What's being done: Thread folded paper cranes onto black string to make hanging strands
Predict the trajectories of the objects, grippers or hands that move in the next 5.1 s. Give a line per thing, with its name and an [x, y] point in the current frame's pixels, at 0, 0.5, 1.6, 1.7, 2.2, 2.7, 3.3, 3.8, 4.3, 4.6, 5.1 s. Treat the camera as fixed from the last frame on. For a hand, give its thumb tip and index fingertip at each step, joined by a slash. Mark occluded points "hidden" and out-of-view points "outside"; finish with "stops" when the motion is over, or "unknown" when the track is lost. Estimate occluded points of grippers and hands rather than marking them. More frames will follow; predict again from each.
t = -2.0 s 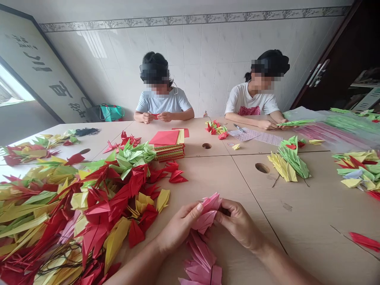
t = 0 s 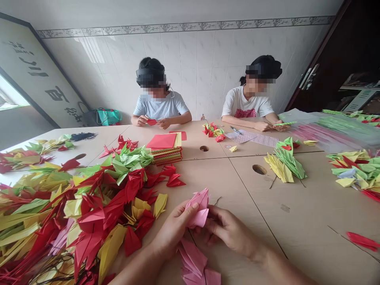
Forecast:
pink paper cranes on black string: [197, 228] [198, 236] [202, 242] [202, 242] [202, 244] [205, 234] [214, 215] [214, 211] [208, 212] [207, 214] [206, 218]
left hand: [199, 202]/[203, 213] [202, 206]/[204, 216] [202, 204]/[207, 215] [202, 204]/[206, 216] [205, 208]/[206, 221] [200, 204]/[206, 211] [208, 217]/[206, 202] [205, 213]/[200, 197] [200, 204]/[200, 205] [205, 211]/[206, 206] [207, 212]/[202, 205]
right hand: [203, 217]/[195, 214] [220, 198]/[221, 208] [207, 212]/[202, 209] [208, 211]/[209, 219] [215, 201]/[215, 210] [210, 214]/[202, 204] [220, 194]/[216, 198] [224, 191]/[221, 193] [219, 196]/[217, 202] [215, 199]/[216, 208] [208, 209]/[209, 215]

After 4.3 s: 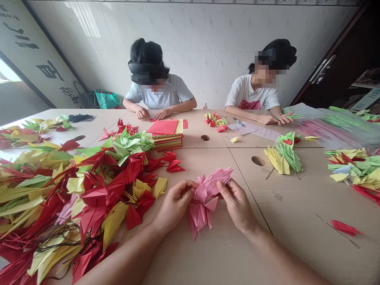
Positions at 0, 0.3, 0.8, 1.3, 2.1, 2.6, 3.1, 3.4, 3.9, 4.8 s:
pink paper cranes on black string: [205, 196] [205, 197] [204, 200] [211, 188] [211, 193] [205, 194] [201, 204] [201, 204] [201, 209] [207, 204]
left hand: [199, 187]/[198, 189] [203, 194]/[204, 190] [205, 195]/[200, 189] [207, 203]/[206, 185] [202, 192]/[201, 188] [194, 193]/[193, 189] [195, 197]/[193, 196] [197, 201]/[196, 201] [198, 206]/[200, 202] [211, 204]/[209, 213]
right hand: [217, 182]/[214, 187] [214, 183]/[213, 192] [206, 192]/[206, 198] [223, 177]/[220, 188] [222, 181]/[218, 185] [222, 186]/[219, 188] [217, 195]/[212, 198] [219, 190]/[213, 193] [210, 199]/[208, 205] [212, 186]/[214, 196]

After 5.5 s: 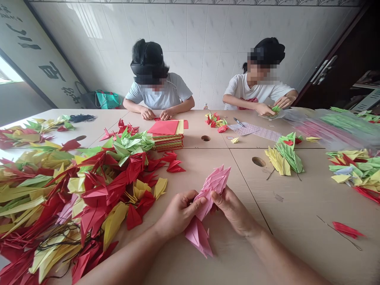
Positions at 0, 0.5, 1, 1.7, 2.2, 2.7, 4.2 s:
pink paper cranes on black string: [207, 202] [220, 195] [221, 187] [226, 183] [223, 183] [217, 186] [193, 205]
left hand: [207, 199]/[199, 211] [203, 205]/[210, 193] [208, 206]/[206, 193] [203, 197]/[206, 194] [202, 192]/[197, 192] [205, 197]/[197, 192] [197, 188]/[201, 191]
right hand: [211, 190]/[207, 198] [223, 176]/[219, 186] [225, 175]/[221, 179] [229, 174]/[224, 176] [219, 180]/[214, 180] [212, 186]/[205, 190] [213, 185]/[211, 195]

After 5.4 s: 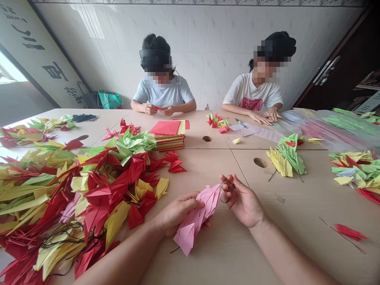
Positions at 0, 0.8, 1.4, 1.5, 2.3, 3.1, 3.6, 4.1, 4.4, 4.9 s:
pink paper cranes on black string: [198, 215] [193, 208] [194, 213] [195, 214] [191, 206] [195, 211] [197, 222] [193, 213] [194, 215] [195, 217]
left hand: [207, 205]/[210, 206] [198, 192]/[202, 194] [202, 199]/[206, 200] [202, 200]/[206, 200] [195, 182]/[201, 188] [208, 197]/[207, 194] [215, 212]/[213, 207] [206, 196]/[204, 197] [207, 200]/[207, 200] [209, 205]/[207, 208]
right hand: [232, 175]/[231, 178] [223, 181]/[223, 170] [216, 187]/[220, 200] [218, 186]/[221, 199] [206, 203]/[210, 201] [213, 192]/[216, 193] [225, 181]/[228, 179] [220, 182]/[217, 174] [210, 191]/[206, 198] [210, 193]/[213, 203]

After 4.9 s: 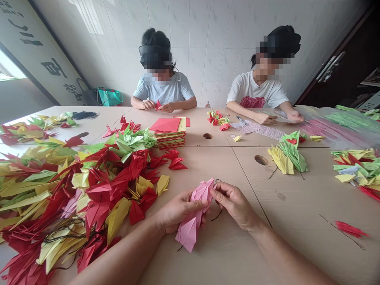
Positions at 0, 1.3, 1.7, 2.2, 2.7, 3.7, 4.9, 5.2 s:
pink paper cranes on black string: [195, 214] [193, 220] [192, 219] [188, 205] [190, 215] [193, 220] [190, 197] [190, 195]
left hand: [209, 201]/[208, 205] [200, 185]/[208, 213] [198, 184]/[209, 206] [185, 174]/[199, 177] [194, 180]/[207, 196] [200, 186]/[210, 207] [172, 168]/[187, 174] [174, 169]/[191, 175]
right hand: [210, 190]/[214, 200] [210, 190]/[211, 198] [212, 186]/[214, 193] [207, 196]/[210, 202] [206, 193]/[202, 199] [216, 183]/[217, 188] [200, 207]/[199, 189] [201, 202]/[198, 192]

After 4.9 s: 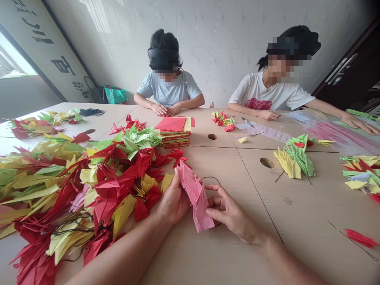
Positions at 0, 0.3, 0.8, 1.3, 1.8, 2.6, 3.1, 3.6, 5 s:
pink paper cranes on black string: [195, 196] [195, 194] [199, 195] [199, 189] [198, 187] [202, 192] [206, 199] [210, 212] [191, 212]
left hand: [177, 167]/[193, 174] [180, 168]/[197, 175] [183, 168]/[202, 176] [199, 182]/[200, 173] [193, 176]/[201, 174] [198, 178]/[210, 178] [198, 178]/[215, 183] unknown
right hand: [205, 207]/[204, 189] [206, 202]/[203, 192] [208, 204]/[204, 191] [211, 196]/[207, 185] [212, 202]/[206, 200] [205, 209]/[204, 191] [204, 213]/[205, 186] [209, 214]/[207, 181] [205, 245]/[203, 180]

